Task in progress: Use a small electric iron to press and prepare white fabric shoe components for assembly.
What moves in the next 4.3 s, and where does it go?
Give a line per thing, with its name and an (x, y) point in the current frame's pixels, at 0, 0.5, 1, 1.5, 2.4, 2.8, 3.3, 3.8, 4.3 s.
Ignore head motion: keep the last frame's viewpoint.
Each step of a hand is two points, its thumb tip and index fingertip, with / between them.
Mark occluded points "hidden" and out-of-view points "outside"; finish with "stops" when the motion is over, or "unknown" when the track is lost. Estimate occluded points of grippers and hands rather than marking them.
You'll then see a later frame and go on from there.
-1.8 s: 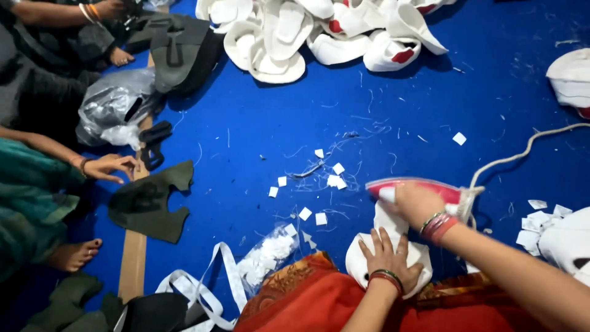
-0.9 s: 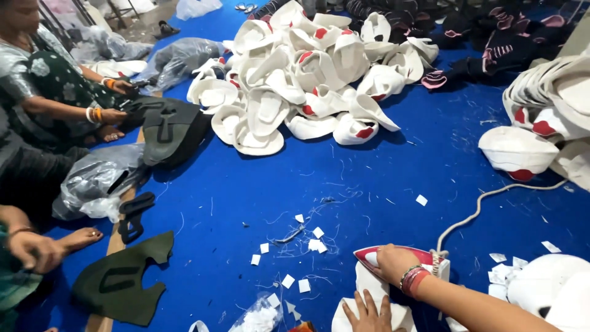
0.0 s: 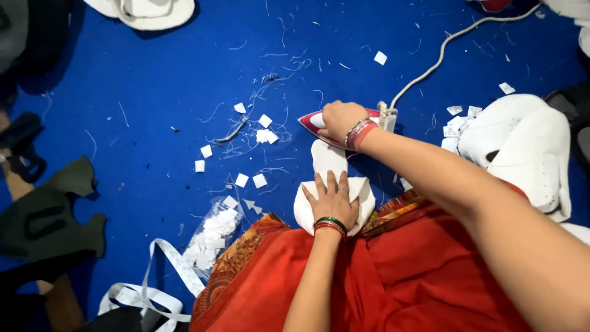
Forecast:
red and white electric iron: (348, 124) (370, 124) (385, 90) (376, 88) (390, 99) stops
white fabric shoe upper: (333, 192) (344, 179) (336, 149) (338, 171) (348, 194) hidden hidden hidden hidden
left hand: (356, 201)/(341, 171) (364, 190)/(338, 152) (337, 154)/(329, 141) (363, 185)/(342, 161) (366, 195)/(353, 179) unknown
right hand: (318, 136)/(334, 119) (331, 127)/(346, 109) (378, 96)/(393, 90) (372, 104)/(390, 92) (348, 146)/(350, 142) (458, 165)/(463, 156) outside (571, 269)/(577, 277) outside

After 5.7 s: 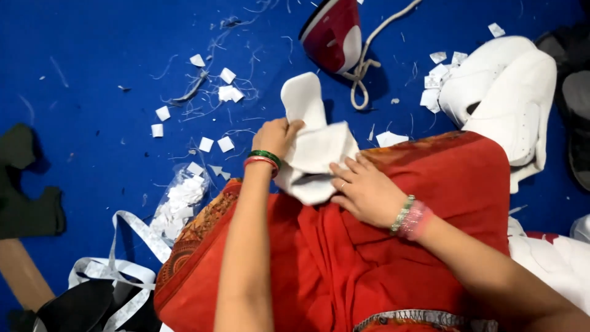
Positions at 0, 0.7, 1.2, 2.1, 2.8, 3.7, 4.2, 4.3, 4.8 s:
red and white electric iron: (334, 35) (334, 35) (334, 35) (334, 35) (334, 35) (317, 56) (328, 78) (327, 64) (333, 98)
white fabric shoe upper: (313, 148) (295, 139) (299, 142) (300, 150) (305, 158) (307, 160) (301, 159) (305, 158) (306, 165)
small white square label: hidden hidden hidden (391, 75) (307, 103) (304, 106) (307, 103) stops
left hand: (302, 125)/(290, 135) (303, 150)/(294, 126) (304, 152)/(297, 128) (297, 157)/(303, 136) (306, 136)/(298, 109) (311, 137)/(300, 110) (345, 165)/(322, 137) (343, 168)/(321, 138) (347, 174)/(323, 138)
right hand: (336, 196)/(332, 179) (336, 181)/(325, 169) (426, 77)/(422, 71) (392, 76)/(389, 73) (309, 105)/(312, 101) (312, 64)/(333, 45) (303, 101)/(318, 83) (299, 94)/(316, 75) (309, 119)/(327, 102)

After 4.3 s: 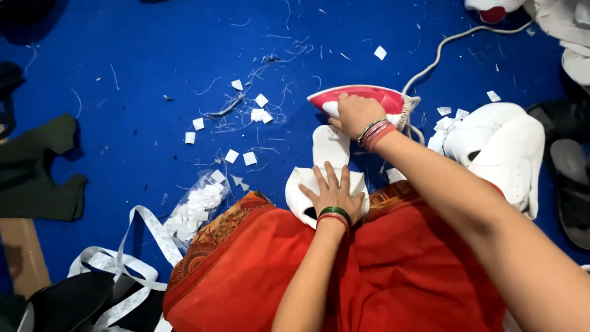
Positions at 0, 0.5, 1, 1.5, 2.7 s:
red and white electric iron: (360, 103) (361, 133) (349, 119) (336, 76) (380, 74)
left hand: (362, 196)/(344, 167) (365, 202)/(345, 167) (366, 203)/(347, 167) (365, 200)/(347, 164) (353, 79)/(351, 57)
right hand: (329, 126)/(345, 113) (335, 149)/(351, 137) (321, 142)/(339, 129) (325, 85)/(346, 75) (379, 101)/(395, 84)

